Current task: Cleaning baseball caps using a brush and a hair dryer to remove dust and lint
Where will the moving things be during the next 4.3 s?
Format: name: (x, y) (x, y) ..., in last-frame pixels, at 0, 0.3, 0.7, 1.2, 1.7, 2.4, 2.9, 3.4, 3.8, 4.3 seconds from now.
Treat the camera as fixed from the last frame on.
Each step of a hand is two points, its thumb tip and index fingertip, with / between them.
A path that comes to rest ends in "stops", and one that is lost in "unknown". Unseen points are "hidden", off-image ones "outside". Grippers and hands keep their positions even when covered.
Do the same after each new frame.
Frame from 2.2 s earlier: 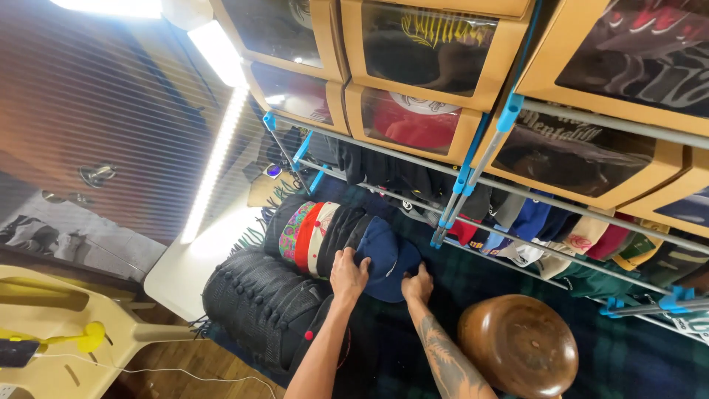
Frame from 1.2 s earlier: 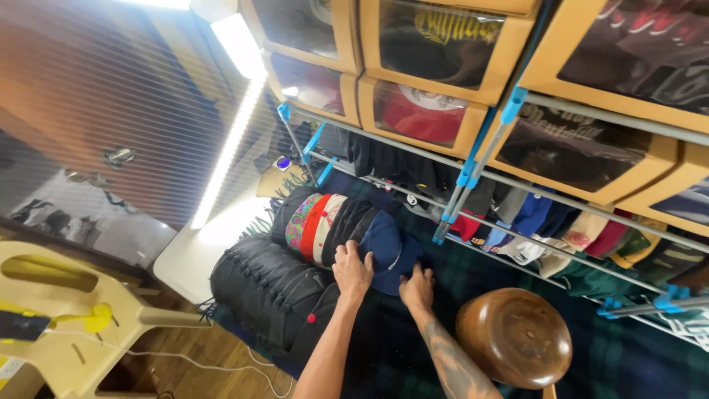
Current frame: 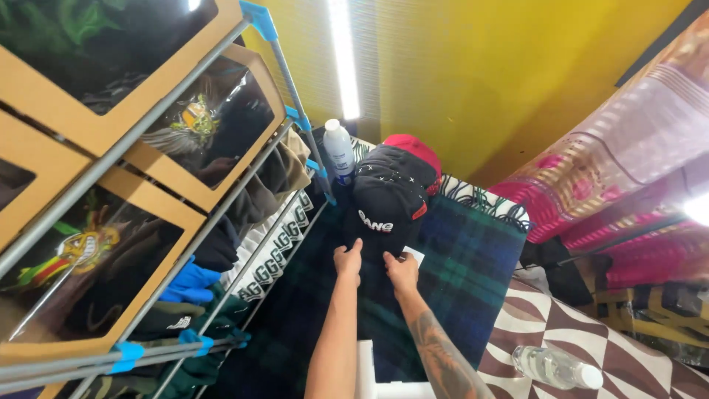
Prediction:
black cap with white GANG lettering: (382, 216) (379, 226) outside outside outside outside outside outside outside outside
left hand: (360, 239)/(345, 248) (376, 261)/(369, 255) outside outside outside outside outside outside outside outside
right hand: (383, 251)/(399, 254) (390, 255)/(396, 251) outside/(376, 391) outside outside outside outside outside outside outside

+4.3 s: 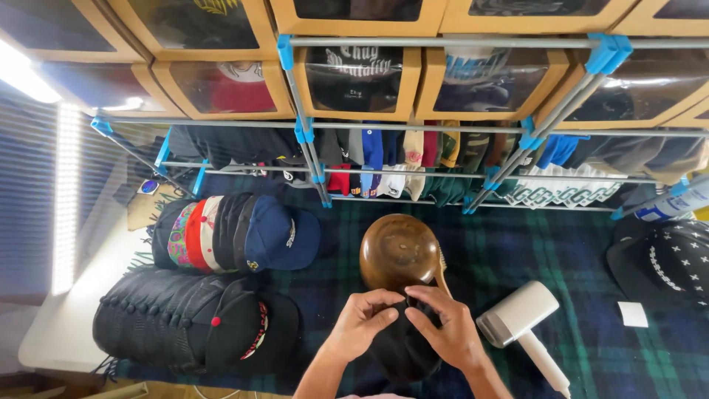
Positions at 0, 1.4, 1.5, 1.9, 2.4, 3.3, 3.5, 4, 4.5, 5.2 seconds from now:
black cap with white GANG lettering: (403, 341) (404, 349) (403, 358) (404, 345) (402, 268) (402, 262) (400, 260) (400, 266) stops
white hair dryer: (520, 316) (520, 316) (520, 316) (520, 316) (520, 316) (520, 316) (520, 316) (520, 316) (520, 319) (427, 369)
left hand: (398, 312)/(405, 301) (395, 320)/(395, 341) (397, 326)/(397, 343) (395, 319)/(394, 325) (390, 212)/(394, 214) (360, 223)/(377, 217) (357, 233)/(371, 220) (355, 242)/(367, 228) (380, 300)/(366, 298) (345, 299)/(371, 299)
right hand: (410, 312)/(406, 291) (415, 311)/(416, 297) (413, 309)/(420, 311) (402, 320)/(407, 325) (417, 222)/(414, 222) (453, 229)/(428, 223) (447, 243)/(431, 229) (450, 249)/(437, 234) (514, 351)/(537, 338) (438, 391)/(439, 381)

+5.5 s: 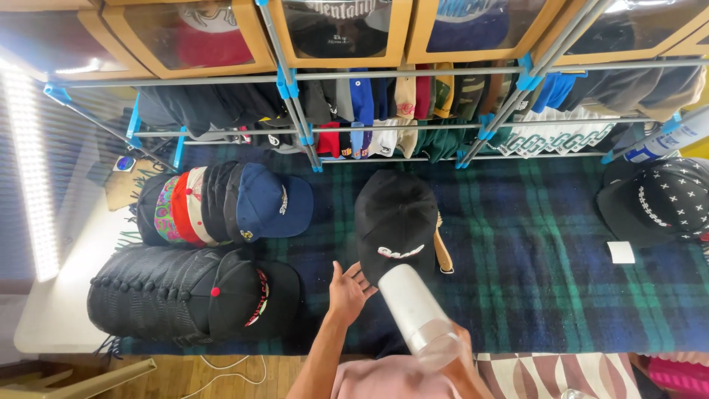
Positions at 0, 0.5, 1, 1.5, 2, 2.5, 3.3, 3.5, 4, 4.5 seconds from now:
wooden brush: (442, 246) (442, 246) (442, 246) (442, 246) (442, 246) (442, 246) (442, 246) (437, 231) (398, 277) (399, 281)
white hair dryer: (419, 315) (409, 325) (474, 189) (427, 297) (429, 147) (459, 300) (521, 244) stops
left hand: (335, 261)/(366, 260) (334, 259)/(366, 258) (335, 258)/(364, 257) (334, 248)/(362, 248) (333, 252)/(362, 251) (343, 249)/(364, 252) (367, 261)/(364, 258) (361, 261)/(357, 258) (345, 259)/(373, 253) (335, 263)/(371, 256)
right hand: (415, 342)/(423, 325) (414, 321)/(429, 305) (460, 221)/(465, 221) (435, 321)/(450, 276) (443, 184)/(449, 186) (460, 326)/(460, 333) (501, 276)/(504, 260) (438, 253)/(440, 238) (413, 289)/(426, 296) (417, 293)/(429, 303)

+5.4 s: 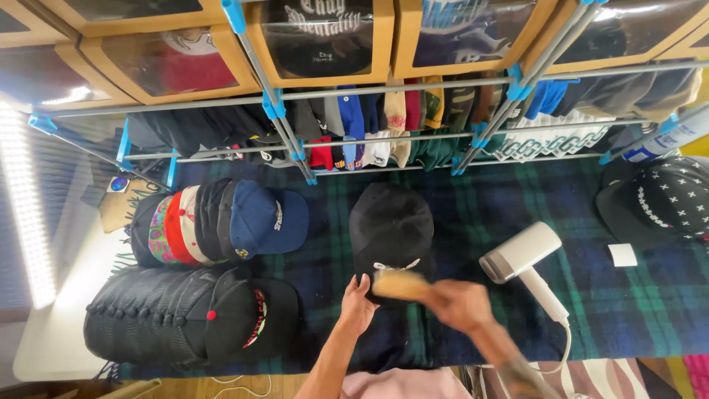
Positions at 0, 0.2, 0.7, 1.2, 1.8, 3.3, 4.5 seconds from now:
black cap with white GANG lettering: (391, 237) (394, 242) (396, 236) (394, 231) (401, 224) (389, 235) (387, 240)
wooden brush: (408, 288) (411, 270) (409, 249) (375, 265) (362, 268) (453, 205) (425, 299)
right hand: (430, 294)/(442, 294) (425, 272)/(451, 276) (433, 252)/(451, 251) (394, 247)/(416, 242) (369, 244)/(370, 240) (452, 223)/(459, 244) (435, 313)/(438, 332)

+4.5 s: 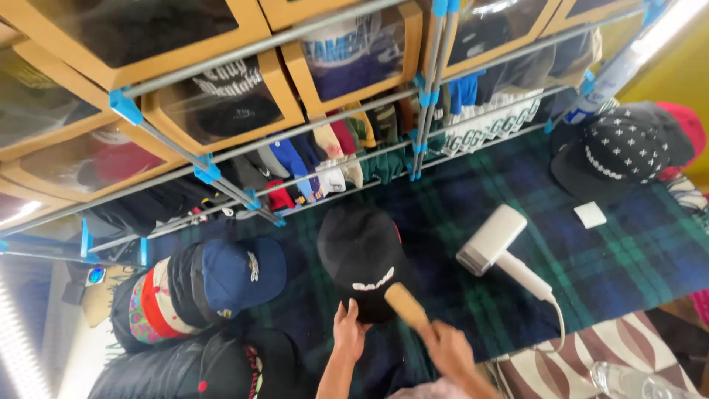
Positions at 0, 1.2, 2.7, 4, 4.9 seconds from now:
black cap with white GANG lettering: (362, 259) (364, 251) (364, 254) (363, 233) (357, 236)
wooden brush: (410, 309) (405, 258) (434, 289) (382, 191) (420, 260)
left hand: (354, 296)/(355, 289) (353, 296)/(355, 291) (337, 203)/(350, 198) (304, 224)/(327, 209) (332, 266)/(317, 250)
right hand: (423, 320)/(432, 338) (424, 274)/(416, 308) (414, 305)/(408, 302) (398, 215)/(396, 213) (428, 277)/(438, 272)

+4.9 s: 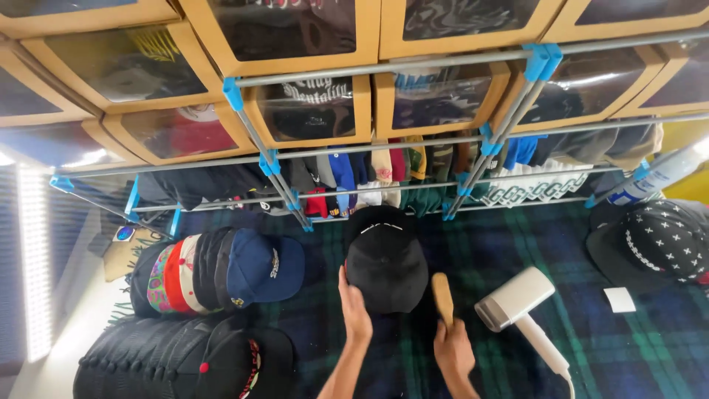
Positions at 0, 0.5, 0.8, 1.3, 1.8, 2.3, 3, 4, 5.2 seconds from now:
wooden brush: (444, 300) (437, 332) (437, 332) (437, 332) (437, 332) (437, 332) (437, 332) (427, 301) (369, 316)
white hair dryer: (515, 300) (517, 300) (501, 318) (397, 358) (472, 308) (402, 320) (510, 307) (509, 314) (509, 314)
left hand: (356, 284)/(342, 264) (410, 306)/(344, 280) (409, 306)/(345, 282) (349, 329)/(319, 310) (333, 336)/(313, 319) (336, 320)/(330, 304) (346, 272)/(342, 256) (347, 271)/(343, 254) (348, 263)/(348, 253)
right hand: (440, 318)/(451, 316) (520, 336)/(536, 334) (486, 345)/(512, 327) (407, 378)/(415, 371) (451, 340)/(466, 318) (435, 345)/(454, 317) (512, 335)/(532, 333) (429, 313)/(416, 314) (381, 334)/(383, 312)

